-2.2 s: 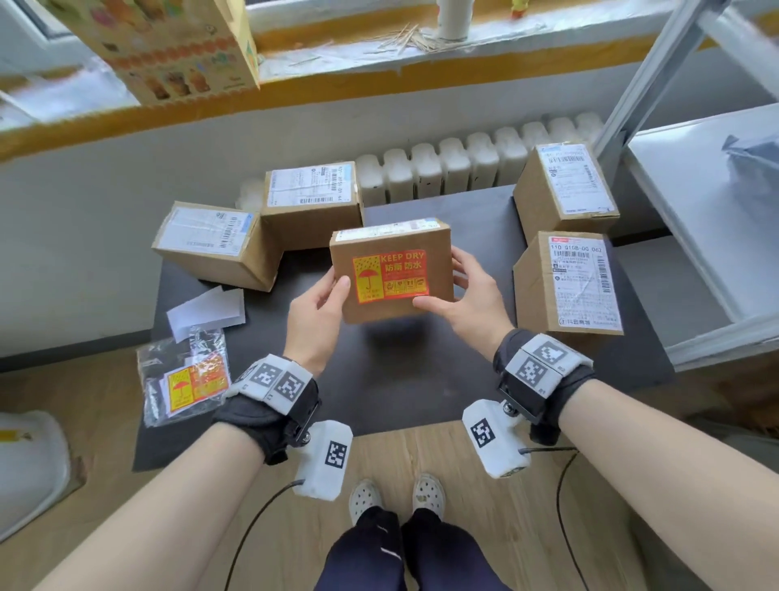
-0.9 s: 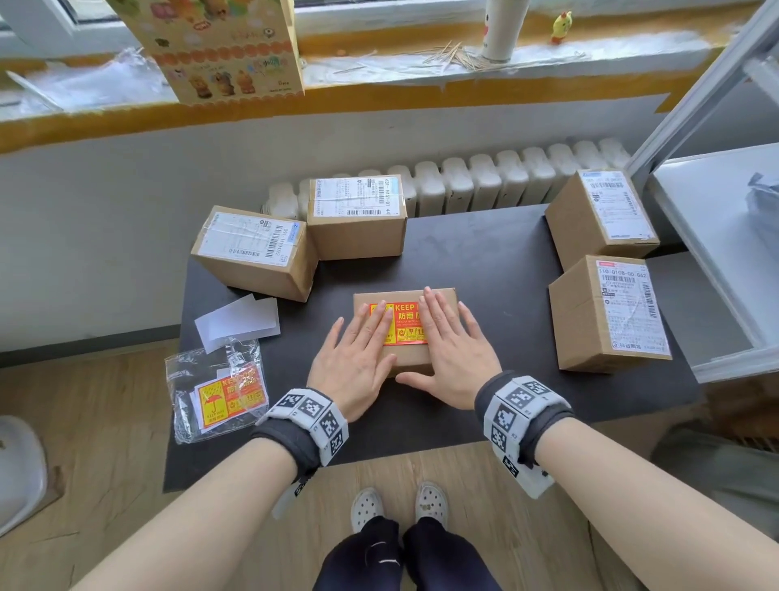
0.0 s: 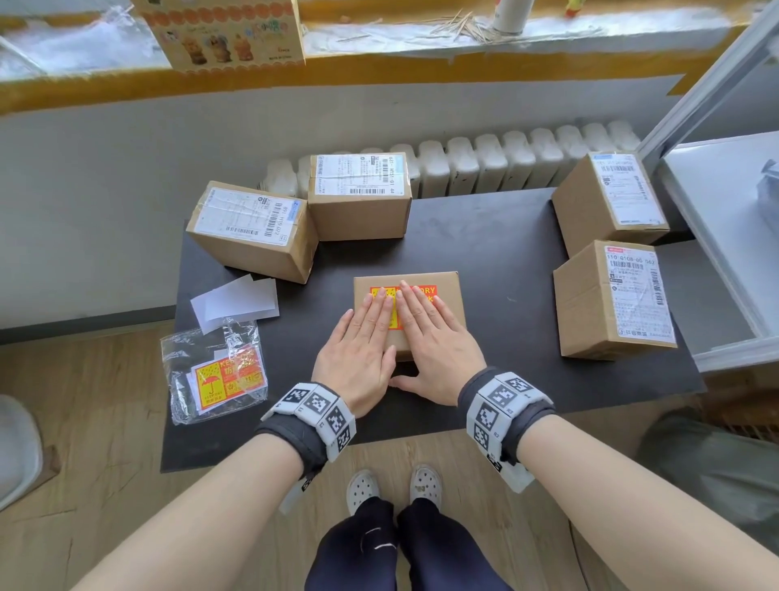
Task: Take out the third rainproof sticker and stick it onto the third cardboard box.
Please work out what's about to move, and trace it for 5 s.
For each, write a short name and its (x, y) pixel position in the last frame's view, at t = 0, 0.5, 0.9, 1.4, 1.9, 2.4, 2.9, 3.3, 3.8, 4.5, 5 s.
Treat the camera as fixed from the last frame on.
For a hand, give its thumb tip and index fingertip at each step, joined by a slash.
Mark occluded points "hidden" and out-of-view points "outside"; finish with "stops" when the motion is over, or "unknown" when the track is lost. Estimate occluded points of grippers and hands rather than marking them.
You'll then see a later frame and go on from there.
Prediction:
cardboard box with shipping label: (409, 313) (409, 313) (409, 313) (409, 313) (409, 313) (409, 313) (409, 313) (408, 322) (433, 294) (479, 240) (480, 232)
left hand: (394, 345)/(388, 296) (371, 317)/(345, 280) (376, 308)/(355, 274) (378, 277)/(368, 280) (366, 276)/(366, 264) (403, 342)/(390, 295) (388, 351)/(370, 297) (360, 312)/(353, 303) (382, 254)/(385, 278) (454, 230)/(430, 210) (476, 243)/(454, 219)
right hand: (384, 373)/(399, 291) (414, 330)/(450, 271) (429, 308)/(448, 269) (403, 277)/(429, 271) (428, 269)/(424, 260) (406, 336)/(410, 284) (417, 340)/(422, 287) (447, 300)/(462, 284) (497, 268)/(492, 266) (536, 205)/(540, 192) (515, 222)/(548, 210)

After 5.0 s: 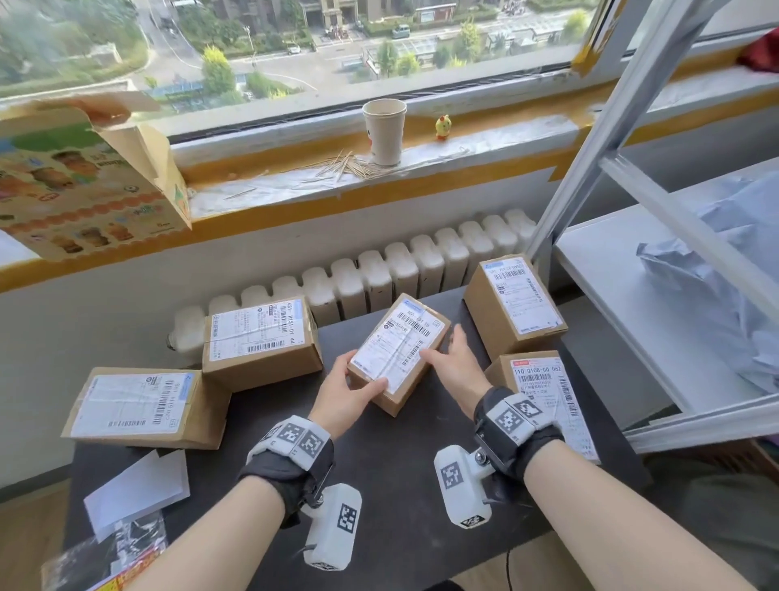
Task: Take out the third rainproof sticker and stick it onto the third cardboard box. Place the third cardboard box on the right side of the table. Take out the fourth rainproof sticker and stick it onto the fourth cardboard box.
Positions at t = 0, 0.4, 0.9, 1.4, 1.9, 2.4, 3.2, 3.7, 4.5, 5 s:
cardboard box with shipping label: (398, 352) (424, 333) (434, 326) (439, 322) stops
clear plastic bag of stickers: (107, 559) (107, 559) (107, 559) (107, 559) (107, 559) outside outside outside outside outside
left hand: (385, 381)/(363, 353) (397, 371)/(398, 339) (392, 346)/(385, 322) (218, 443)/(228, 412) outside/(59, 589) outside/(53, 590) outside outside outside outside
right hand: (422, 350)/(456, 324) (446, 350)/(451, 326) (451, 322)/(449, 292) (298, 410)/(292, 375) (165, 574)/(172, 532) (142, 584)/(149, 549) (129, 588)/(151, 558) (137, 540)/(134, 519) (113, 553)/(98, 530) outside/(75, 572)

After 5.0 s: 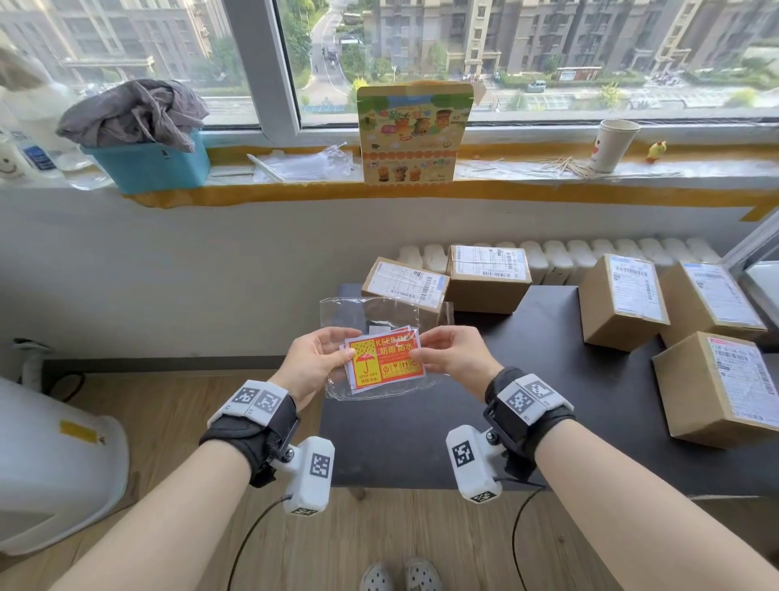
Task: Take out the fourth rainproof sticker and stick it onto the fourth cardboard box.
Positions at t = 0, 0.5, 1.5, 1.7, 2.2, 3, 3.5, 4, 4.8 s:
clear plastic bag of stickers: (382, 349) (362, 373) (367, 415) stops
red and yellow KEEP DRY sticker: (385, 358) (420, 364) (408, 383) (405, 372) (407, 354) (389, 333) (406, 327) (417, 325) (435, 347)
white sticker backing paper: hidden hidden hidden hidden hidden (386, 330) (384, 333) (369, 341) (359, 352)
left hand: (352, 352)/(360, 338) (332, 380)/(335, 365) (350, 382)/(358, 385) (371, 383)/(375, 382) (380, 358)/(383, 363) (394, 338)/(395, 343) (378, 339)/(376, 341) (342, 348)/(343, 346) (354, 354)/(351, 354)
right hand: (410, 355)/(414, 347) (441, 357)/(446, 354) (430, 374)/(432, 370) (429, 365)/(431, 362) (424, 352)/(437, 331) (398, 344)/(395, 347) (422, 331)/(417, 334) (444, 327)/(438, 329) (454, 348)/(449, 351)

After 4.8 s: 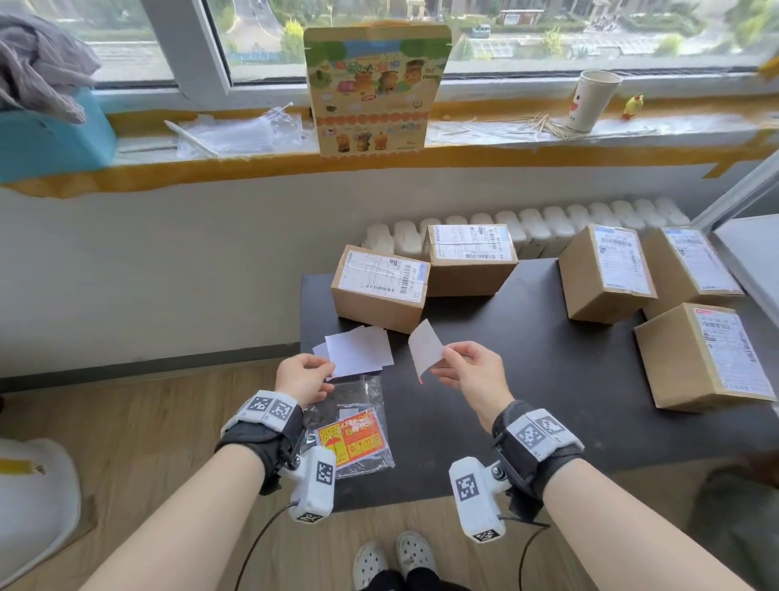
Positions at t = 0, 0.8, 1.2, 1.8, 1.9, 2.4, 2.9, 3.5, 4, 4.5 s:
red and yellow KEEP DRY sticker: (425, 349) (426, 375) (439, 366) (439, 372) (444, 370) (482, 345) (485, 308) (475, 292) (468, 287) (468, 283)
left hand: (331, 363)/(328, 362) (419, 349)/(415, 361) (413, 360)/(411, 364) (408, 363)/(409, 366) (414, 362)/(415, 366) (453, 344)/(449, 343) (462, 308)/(460, 308) (450, 289)/(449, 288) (447, 286)/(443, 286) (449, 281)/(444, 283)
right hand: (447, 348)/(441, 350) (426, 369)/(425, 371) (435, 372)/(445, 368) (473, 376)/(474, 375) (473, 376)/(477, 373) (509, 350)/(511, 347) (507, 306)/(510, 309) (493, 294)/(496, 293) (487, 285)/(489, 289) (488, 280)/(488, 283)

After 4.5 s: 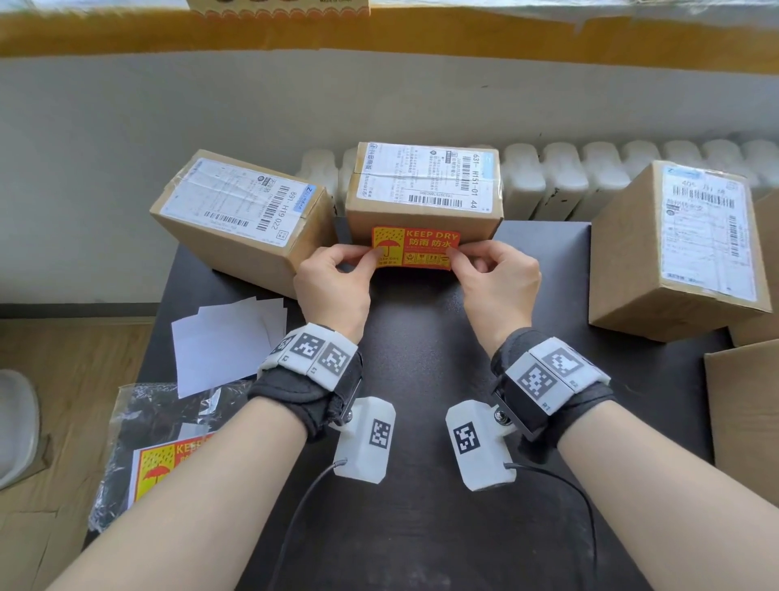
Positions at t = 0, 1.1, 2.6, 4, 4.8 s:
cardboard box with shipping label: (425, 201) (425, 201) (443, 373) (440, 361) (440, 361)
red and yellow KEEP DRY sticker: (415, 249) (413, 238) (437, 358) stops
left hand: (381, 241)/(375, 244) (380, 242)/(365, 242) (363, 377)/(386, 360) (412, 406)/(405, 324) (404, 464)/(401, 377)
right hand: (450, 246)/(450, 252) (453, 243)/(474, 244) (527, 399)/(488, 357) (413, 442)/(440, 318) (417, 476)/(435, 354)

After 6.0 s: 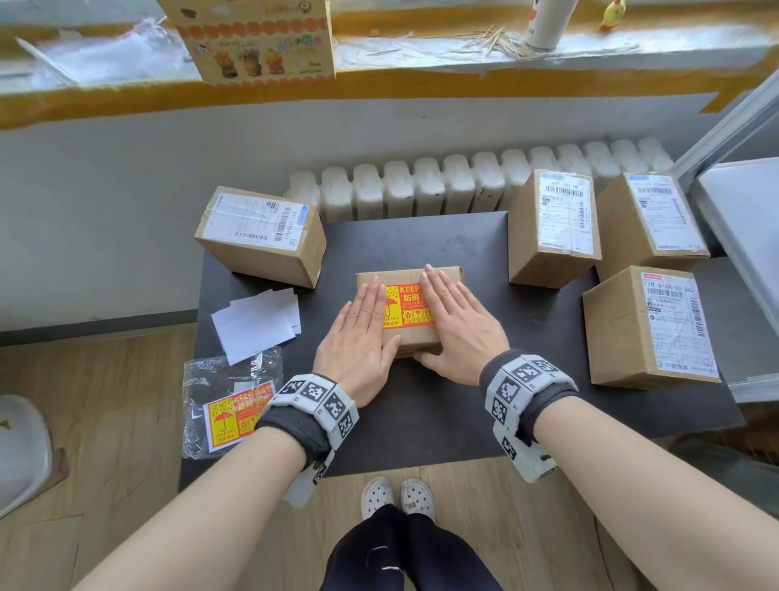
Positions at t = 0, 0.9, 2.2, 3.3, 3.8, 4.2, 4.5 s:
cardboard box with shipping label: (409, 310) (414, 309) (453, 225) (459, 254) (495, 238) (488, 239) (495, 240)
red and yellow KEEP DRY sticker: (405, 305) (409, 302) (449, 256) hidden hidden hidden hidden
left hand: (400, 337)/(384, 287) (373, 328)/(350, 295) (402, 235)/(402, 225) (426, 270)/(431, 249) (469, 270)/(461, 237) (458, 266)/(443, 234) (410, 246)/(403, 215)
right hand: (415, 353)/(422, 273) (443, 304)/(463, 265) (489, 253)/(497, 229) (466, 275)/(474, 249) (523, 257)/(515, 229) (511, 261)/(501, 228) (507, 253)/(503, 214)

